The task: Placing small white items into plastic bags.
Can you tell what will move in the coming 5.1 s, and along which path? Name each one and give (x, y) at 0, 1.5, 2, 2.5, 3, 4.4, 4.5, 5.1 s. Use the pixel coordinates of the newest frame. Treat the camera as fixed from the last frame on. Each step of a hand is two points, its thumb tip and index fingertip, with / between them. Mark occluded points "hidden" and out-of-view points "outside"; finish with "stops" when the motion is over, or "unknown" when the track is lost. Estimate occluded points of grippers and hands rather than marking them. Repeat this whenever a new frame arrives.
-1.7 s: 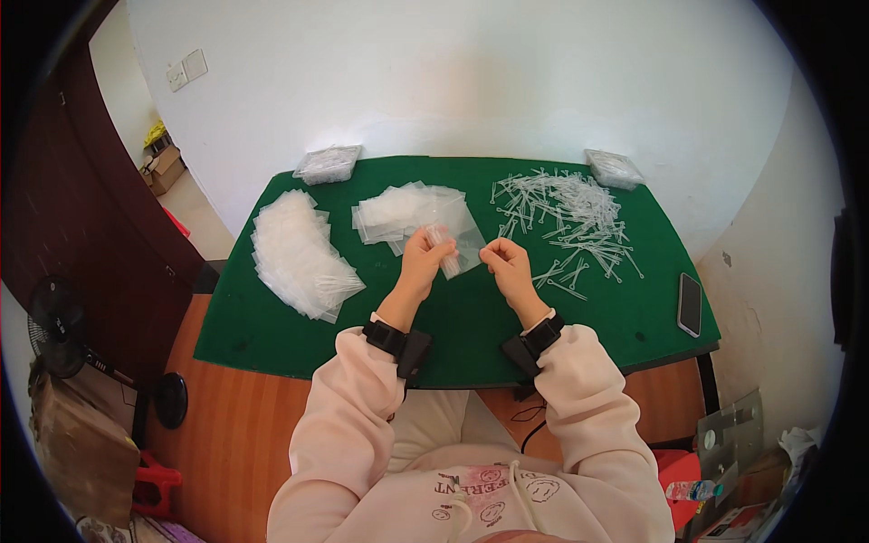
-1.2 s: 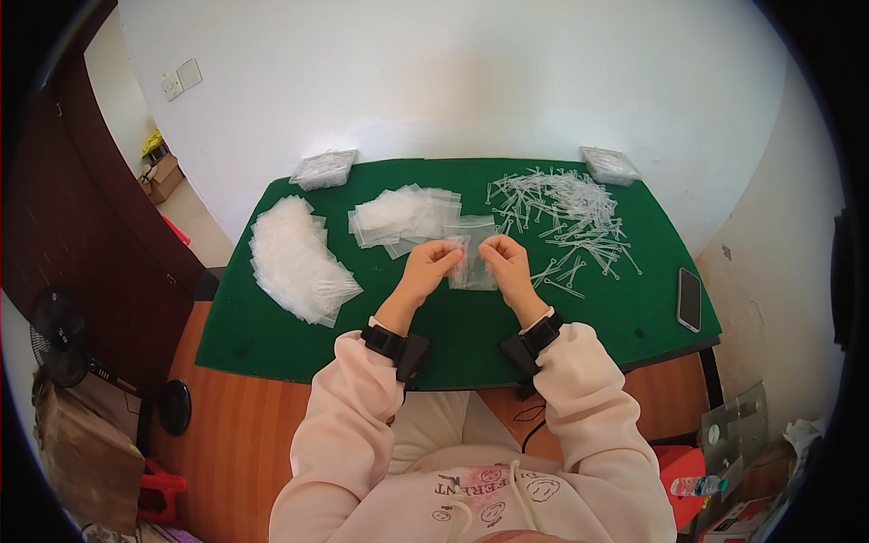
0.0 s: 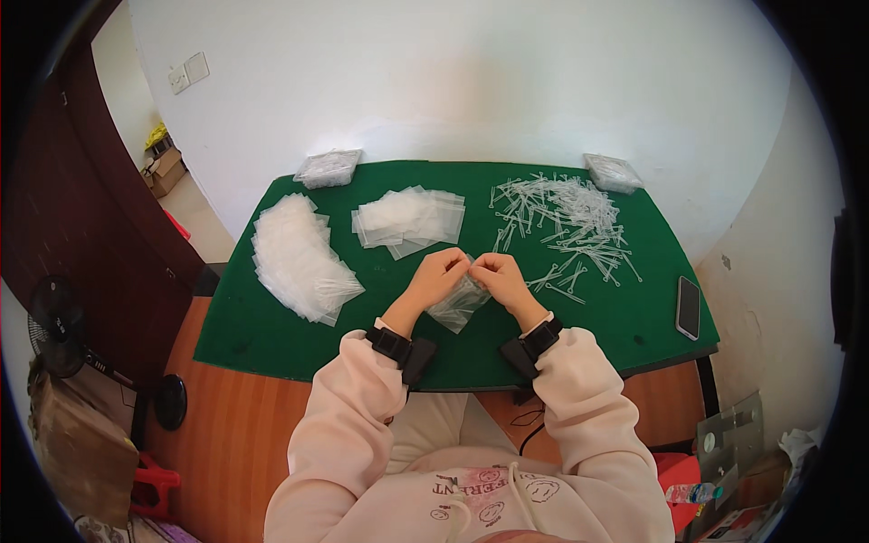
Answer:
clear zip bag filled with small plastic forks: (458, 300) (474, 289) (482, 297) (485, 286) (460, 297) (469, 299) (469, 299) (461, 300)
left hand: (466, 264)/(465, 268) (454, 264)/(450, 266) (462, 270)/(457, 270) (453, 255)/(459, 249) (462, 269)/(460, 271) (450, 275)/(446, 275) (449, 275)/(445, 275) (457, 274)/(452, 273)
right hand: (470, 270)/(472, 276) (487, 259)/(489, 260) (480, 269)/(484, 269) (488, 254)/(482, 259) (481, 254)/(476, 260) (486, 271)/(487, 270) stops

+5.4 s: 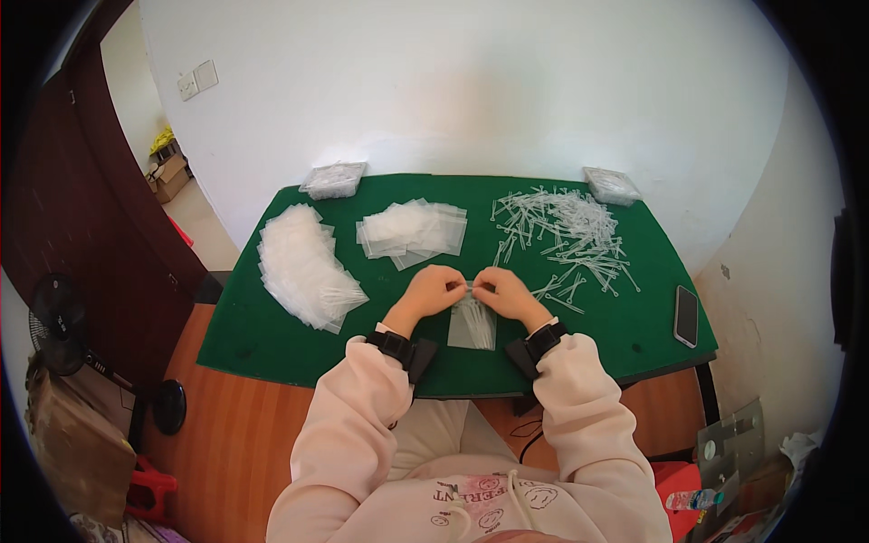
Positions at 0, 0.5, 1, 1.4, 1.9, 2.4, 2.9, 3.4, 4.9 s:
clear zip bag filled with small plastic forks: (472, 318) (475, 308) (365, 302) (336, 297) (321, 285) stops
empty clear zip bag: hidden hidden hidden hidden hidden (415, 255) (391, 253) (382, 261) (382, 261)
left hand: (461, 288)/(458, 287) (454, 288)/(449, 288) (349, 292)/(346, 295) (349, 307)/(318, 267) (328, 292)/(297, 242) (385, 280)/(360, 226) (433, 252)/(413, 229) (456, 280)/(441, 245) (480, 306)/(472, 269)
right hand: (478, 289)/(481, 286) (479, 276)/(483, 279) (471, 279)/(476, 284) (470, 282)/(476, 284) (469, 288)/(475, 289) (472, 282)/(483, 258) (467, 306)/(480, 272) (513, 237)/(522, 219) unknown

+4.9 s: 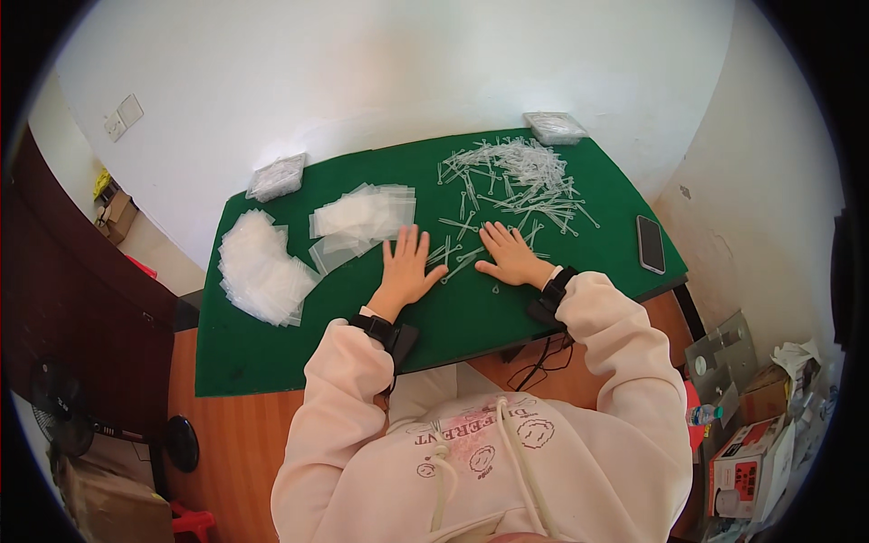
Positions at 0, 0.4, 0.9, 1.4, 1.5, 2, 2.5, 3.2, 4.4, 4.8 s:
left hand: (444, 271)/(429, 237) (450, 277)/(426, 244) (440, 265)/(428, 238) (394, 271)/(392, 266) (398, 275)/(397, 269) (409, 257)/(410, 248) (427, 199)/(423, 191) (419, 198)/(419, 194) (400, 214)/(402, 210) (454, 266)/(456, 257)

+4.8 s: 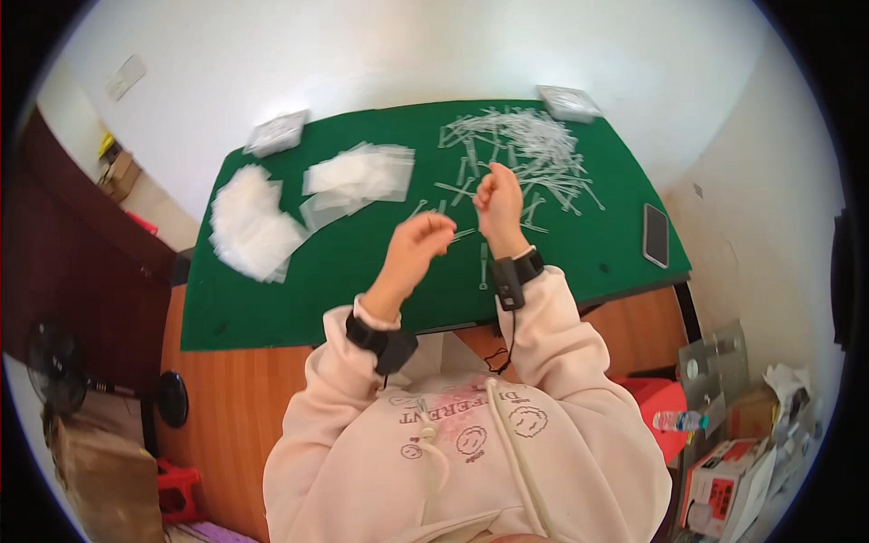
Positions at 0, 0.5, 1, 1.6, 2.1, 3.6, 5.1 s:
bunch of small clear plastic forks: (454, 221) (454, 221) (454, 221) (454, 221) (454, 221) (430, 200) (423, 202)
left hand: (446, 232)/(449, 223) (507, 284)/(502, 279) (504, 294)/(498, 283) (429, 258)/(424, 249) (390, 226)/(391, 228) (422, 214)/(418, 214) (417, 206)/(425, 202)
right hand: (494, 167)/(488, 168) (475, 172)/(479, 169) (463, 205)/(466, 201) (491, 263)/(487, 260) (501, 245)/(500, 240) (453, 206)/(449, 204) (457, 199)/(451, 197)

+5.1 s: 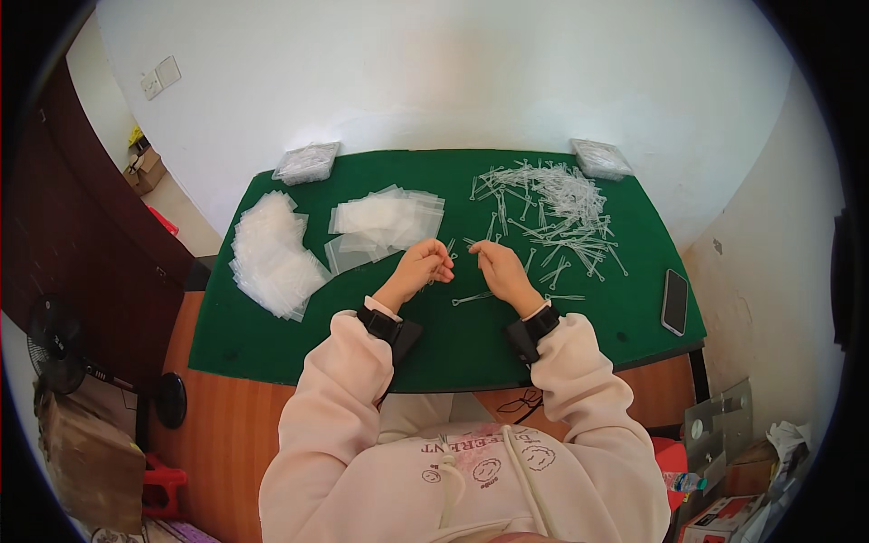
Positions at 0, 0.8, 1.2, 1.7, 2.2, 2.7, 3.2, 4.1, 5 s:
bunch of small clear plastic forks: (448, 258) (457, 267) (457, 266) (451, 257) (456, 276) (464, 257) (466, 266) (496, 260) (472, 260)
left hand: (441, 258)/(449, 254) (451, 275)/(465, 266) (453, 274)/(460, 269) (445, 250)/(448, 255) (449, 277)/(443, 271) (450, 253)/(456, 256) (456, 259)/(462, 260) (486, 253)/(485, 248) (464, 254)/(473, 252)
right hand: (482, 255)/(475, 252) (482, 255)/(476, 253) (486, 249)/(475, 248) (476, 258)/(470, 258) (476, 301)/(477, 296) (479, 258)/(473, 256) (473, 263)/(467, 260) (507, 277)/(505, 275) (481, 258)/(475, 258)

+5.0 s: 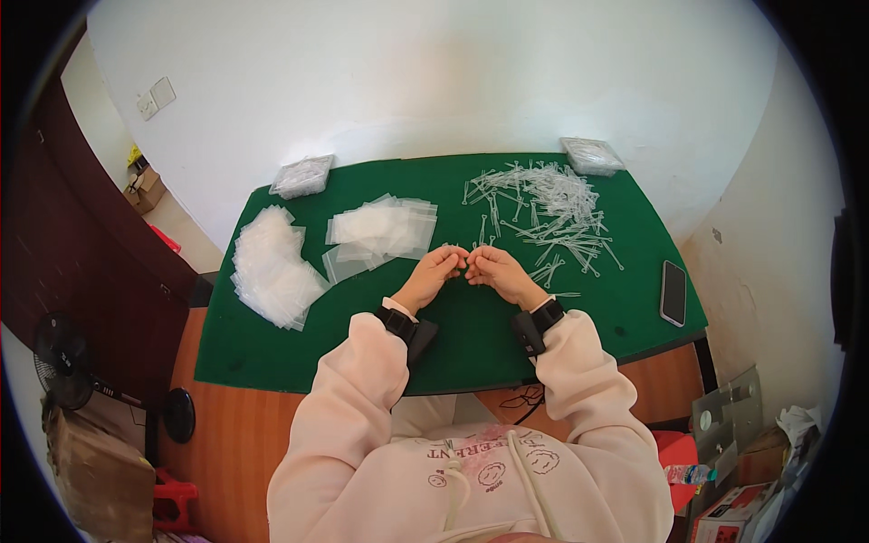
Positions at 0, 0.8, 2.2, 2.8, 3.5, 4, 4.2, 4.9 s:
bunch of small clear plastic forks: (464, 262) (488, 255) (449, 259) (442, 275) (451, 260) (449, 269) (451, 270) (458, 267)
left hand: (458, 256)/(466, 253) (455, 239)/(462, 239) (429, 247)/(435, 255) (432, 258)/(438, 266) (412, 246)/(404, 235) (370, 267)/(351, 241) (370, 275)/(357, 254) (375, 259)/(358, 238)
right hand: (475, 259)/(468, 260) (483, 255)/(486, 250) (447, 246)/(444, 253) (438, 267)/(437, 261) (437, 268)/(435, 255) (434, 270)/(446, 278) (434, 269)/(448, 277) (440, 266)/(457, 278)

